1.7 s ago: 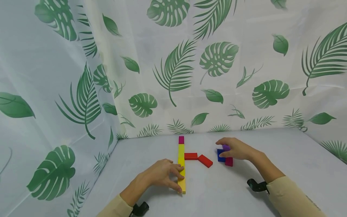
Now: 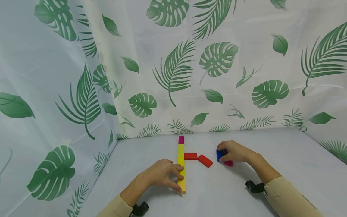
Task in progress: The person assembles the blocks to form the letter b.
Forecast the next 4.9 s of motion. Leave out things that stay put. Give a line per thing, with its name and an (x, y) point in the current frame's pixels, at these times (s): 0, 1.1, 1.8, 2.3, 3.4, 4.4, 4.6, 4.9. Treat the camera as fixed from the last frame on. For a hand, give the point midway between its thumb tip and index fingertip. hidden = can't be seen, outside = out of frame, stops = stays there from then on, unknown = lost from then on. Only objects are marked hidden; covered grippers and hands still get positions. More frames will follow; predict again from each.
blue block: (221, 156) (219, 158) (218, 161) (218, 164) (219, 169) (218, 172) stops
right hand: (223, 156) (223, 157) (222, 161) (223, 164) (224, 169) (224, 171) stops

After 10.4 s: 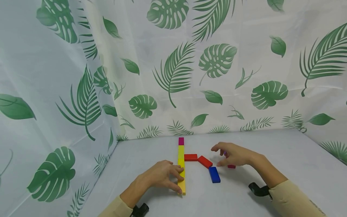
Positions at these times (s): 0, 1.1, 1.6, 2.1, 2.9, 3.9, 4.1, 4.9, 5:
purple block: (226, 148) (226, 148) (226, 148) (226, 148) (226, 148) (225, 147) (224, 145) (219, 149) (219, 149)
right hand: (219, 158) (225, 149) (226, 148) (227, 147) (228, 148) (229, 146) (227, 145) (222, 148) (221, 148)

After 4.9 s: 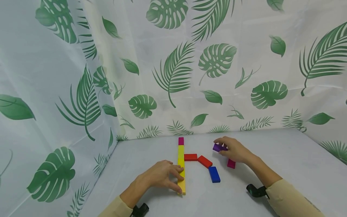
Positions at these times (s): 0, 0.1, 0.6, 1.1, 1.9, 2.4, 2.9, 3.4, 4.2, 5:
purple block: (219, 148) (218, 149) (216, 151) (213, 155) (210, 162) (209, 166) (208, 170) (208, 174) (208, 182) (208, 186)
right hand: (221, 148) (221, 148) (218, 150) (214, 155) (211, 161) (210, 167) (210, 170) (211, 174) (211, 182) (210, 187)

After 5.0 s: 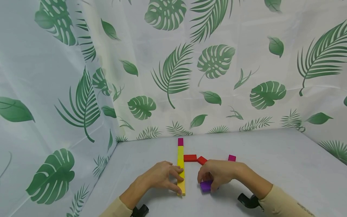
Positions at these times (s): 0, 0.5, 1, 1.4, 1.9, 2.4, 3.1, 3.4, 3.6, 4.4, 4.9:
right hand: (209, 187) (209, 190) (209, 190) (211, 190) (212, 190) (211, 190) (206, 178) (205, 167) (206, 165) (213, 157) (216, 157)

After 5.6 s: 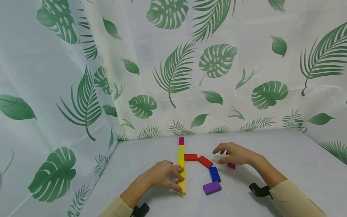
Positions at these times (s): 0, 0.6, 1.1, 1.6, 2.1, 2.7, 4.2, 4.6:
magenta block: (232, 166) (232, 166) (232, 166) (232, 166) (232, 166) (232, 161) (223, 157) (219, 155)
right hand: (220, 158) (223, 158) (224, 159) (224, 159) (229, 159) (234, 163) (226, 157) (222, 155)

